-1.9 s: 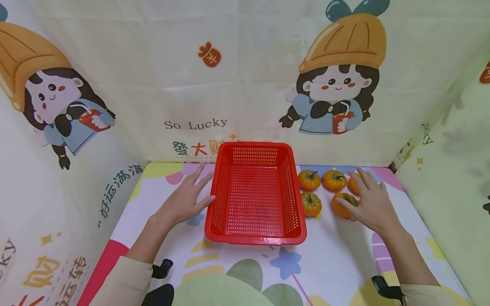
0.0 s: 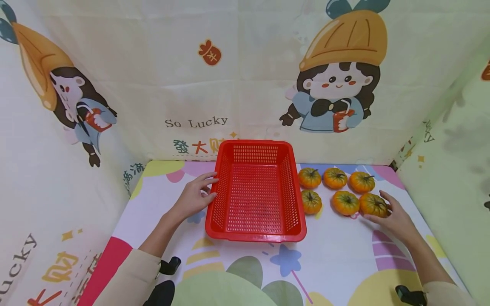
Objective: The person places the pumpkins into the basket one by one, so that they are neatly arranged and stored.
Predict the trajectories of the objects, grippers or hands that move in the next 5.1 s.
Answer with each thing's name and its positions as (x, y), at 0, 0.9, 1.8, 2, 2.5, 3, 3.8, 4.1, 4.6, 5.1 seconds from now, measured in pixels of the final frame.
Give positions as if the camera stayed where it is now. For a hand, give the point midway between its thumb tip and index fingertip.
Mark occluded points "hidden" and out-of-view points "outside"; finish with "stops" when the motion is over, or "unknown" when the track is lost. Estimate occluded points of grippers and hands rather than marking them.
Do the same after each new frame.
small orange pumpkin: (373, 206) (373, 205) (377, 198) (377, 194) (362, 184) (338, 175) (299, 160) (285, 157) (268, 151) (256, 149)
right hand: (376, 203) (376, 204) (379, 198) (379, 194) (363, 184) (339, 173) (299, 161) (284, 158) (266, 152) (255, 151)

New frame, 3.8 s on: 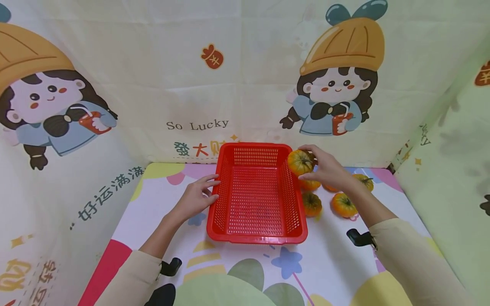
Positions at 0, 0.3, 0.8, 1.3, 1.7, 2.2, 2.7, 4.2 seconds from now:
small orange pumpkin: (301, 162) (287, 159) (270, 154) (258, 152) (252, 160) (245, 166) (242, 168) (241, 170)
right hand: (300, 163) (285, 160) (267, 154) (256, 154) (251, 161) (244, 167) (242, 168) (244, 165)

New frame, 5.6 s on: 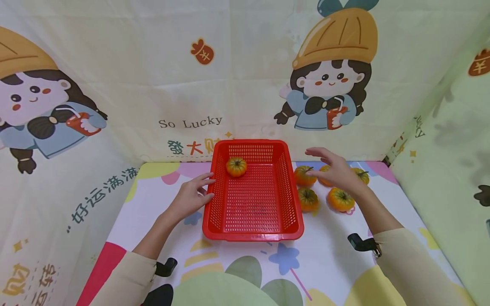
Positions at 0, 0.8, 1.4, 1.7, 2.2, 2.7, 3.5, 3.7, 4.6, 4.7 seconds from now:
small orange pumpkin: (341, 199) (341, 199) (340, 198) (340, 198) (341, 195) (332, 178) (294, 159) (282, 155) (260, 155) (259, 157)
right hand: (307, 163) (342, 196) (340, 198) (340, 199) (342, 196) (330, 180) (292, 160) (281, 156) (259, 155) (258, 157)

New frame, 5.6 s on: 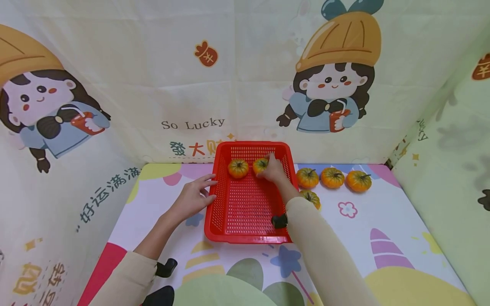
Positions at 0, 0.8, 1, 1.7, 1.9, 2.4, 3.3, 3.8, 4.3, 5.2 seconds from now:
right hand: (261, 166) (260, 167) (260, 167) (263, 150) (269, 148) (290, 157) (309, 194) (307, 203) (307, 203) (311, 202)

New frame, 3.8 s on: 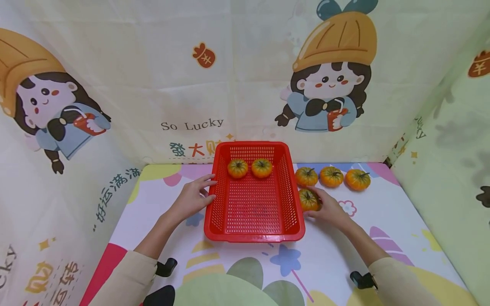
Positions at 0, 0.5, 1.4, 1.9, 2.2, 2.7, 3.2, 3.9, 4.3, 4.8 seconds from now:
small orange pumpkin: (309, 201) (308, 200) (310, 198) (315, 186) (311, 178) (291, 170) (271, 167) (251, 171) (243, 178) (241, 186)
right hand: (306, 202) (306, 201) (310, 200) (316, 187) (312, 179) (291, 171) (270, 168) (249, 174) (240, 180) (239, 186)

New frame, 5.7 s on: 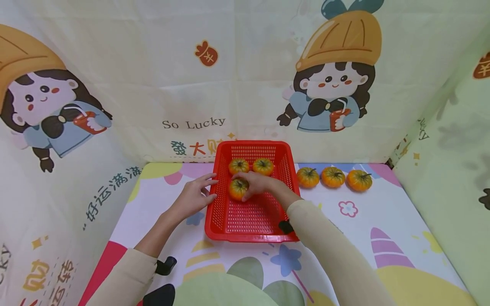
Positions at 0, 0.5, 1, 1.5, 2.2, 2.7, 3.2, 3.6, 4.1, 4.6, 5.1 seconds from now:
right hand: (235, 190) (235, 190) (236, 188) (243, 186) (264, 174) (295, 165) (309, 166) (309, 168) (308, 173) (309, 177) (308, 177)

